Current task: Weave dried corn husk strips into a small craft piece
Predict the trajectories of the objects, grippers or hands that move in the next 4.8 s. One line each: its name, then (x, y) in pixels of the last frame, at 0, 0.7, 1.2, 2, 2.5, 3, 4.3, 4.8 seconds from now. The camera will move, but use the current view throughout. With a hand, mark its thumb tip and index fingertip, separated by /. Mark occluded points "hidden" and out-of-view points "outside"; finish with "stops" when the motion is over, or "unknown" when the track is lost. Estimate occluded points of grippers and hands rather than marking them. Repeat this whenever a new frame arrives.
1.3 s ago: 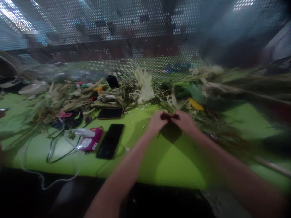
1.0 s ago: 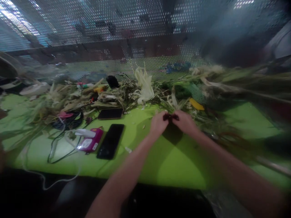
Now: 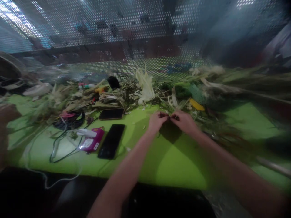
small woven corn husk piece: (170, 117) (167, 115) (168, 115) (167, 114) (168, 113) (171, 114) (167, 112) (167, 111)
left hand: (169, 118)/(168, 116) (161, 116)/(164, 113) (163, 114)/(162, 118) (161, 110)/(160, 112) (165, 110)/(165, 114) (171, 114)/(170, 111) (164, 110)/(164, 111) (169, 110)/(168, 111)
right hand: (172, 119)/(171, 120) (178, 118)/(176, 120) (176, 115)/(178, 116) (178, 117)/(173, 118) (175, 115)/(171, 113) (171, 116)/(173, 115) (173, 119)/(174, 117) unknown

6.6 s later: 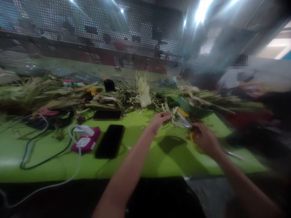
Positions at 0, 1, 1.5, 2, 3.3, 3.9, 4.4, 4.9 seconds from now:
yellow-handled scissors: (191, 128) (188, 127) (191, 130) (195, 134) hidden hidden hidden hidden
left hand: (173, 116)/(171, 116) (174, 119)/(174, 117) (173, 118)/(172, 117) (171, 115)/(169, 114) (172, 115)/(168, 116) (174, 125)/(173, 124) (174, 122)/(172, 120) (172, 120)/(171, 120)
right hand: (189, 134)/(192, 127) (188, 132)/(190, 125) (191, 133)/(191, 127) (198, 135)/(197, 129) (173, 116)/(172, 115) (175, 116)/(176, 120) (178, 115)/(177, 118) (175, 119)/(175, 116)

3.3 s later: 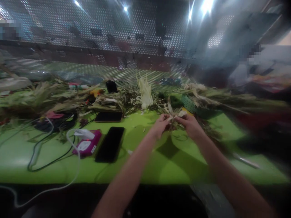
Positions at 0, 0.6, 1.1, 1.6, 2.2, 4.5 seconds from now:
left hand: (174, 117)/(170, 118) (177, 127)/(175, 126) (176, 124)/(175, 122) (174, 122)/(173, 122) (175, 123)/(174, 123) (173, 117)/(171, 118)
right hand: (175, 118)/(174, 117) (178, 118)/(179, 122) (181, 117)/(180, 120) (178, 121)/(178, 118) (180, 118)/(177, 117) (204, 148)/(200, 134)

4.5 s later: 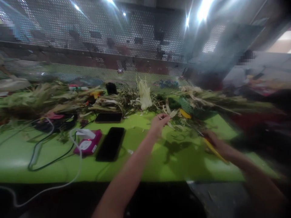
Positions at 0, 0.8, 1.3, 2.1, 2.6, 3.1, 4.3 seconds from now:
small woven corn husk piece: (170, 117) (173, 120) (174, 120) (174, 120) (174, 120) (174, 121) (176, 124)
yellow-handled scissors: (204, 137) (191, 131) (191, 131) (184, 115) (186, 113) (180, 116) (183, 116)
left hand: (171, 118)/(169, 119) (172, 120)/(172, 120) (174, 121)/(173, 121) (175, 123)/(175, 118) (175, 121)/(174, 120) (173, 125)/(170, 125) (173, 127)/(174, 127)
right hand: (201, 147)/(197, 134) (189, 140)/(185, 129) (188, 138)/(184, 130) (178, 121)/(181, 115) (179, 118)/(183, 112) (174, 122)/(177, 114) (178, 121)/(180, 115)

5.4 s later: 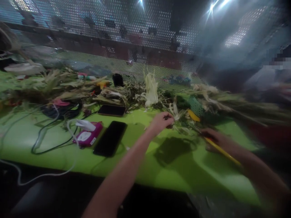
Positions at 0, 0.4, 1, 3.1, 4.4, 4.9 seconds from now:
small woven corn husk piece: (175, 121) (177, 123) (178, 123) (170, 115) (173, 118) (173, 118)
yellow-handled scissors: (204, 136) (203, 137) (203, 137) hidden (195, 139) (195, 139)
left hand: (174, 120)/(173, 120) (176, 125)/(176, 125) (176, 124)/(176, 125) (171, 114)/(169, 116) (174, 116)/(171, 118) (174, 117)/(172, 118)

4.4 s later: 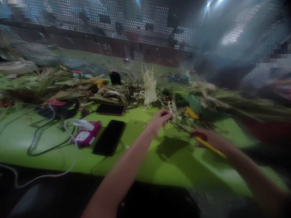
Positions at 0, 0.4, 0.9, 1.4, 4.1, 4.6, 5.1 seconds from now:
yellow-handled scissors: (194, 136) (194, 136) (201, 142) (203, 144) hidden (212, 142) (197, 130)
left hand: (173, 114)/(170, 115) (173, 115)/(171, 116) (172, 114)/(171, 114) (177, 118)/(173, 117) (170, 117)/(169, 115) (172, 113)/(171, 114) (174, 116)/(173, 116)
right hand: (193, 144)/(189, 136) (193, 144)/(189, 137) (204, 147)/(199, 141) (197, 128)/(192, 124) unknown

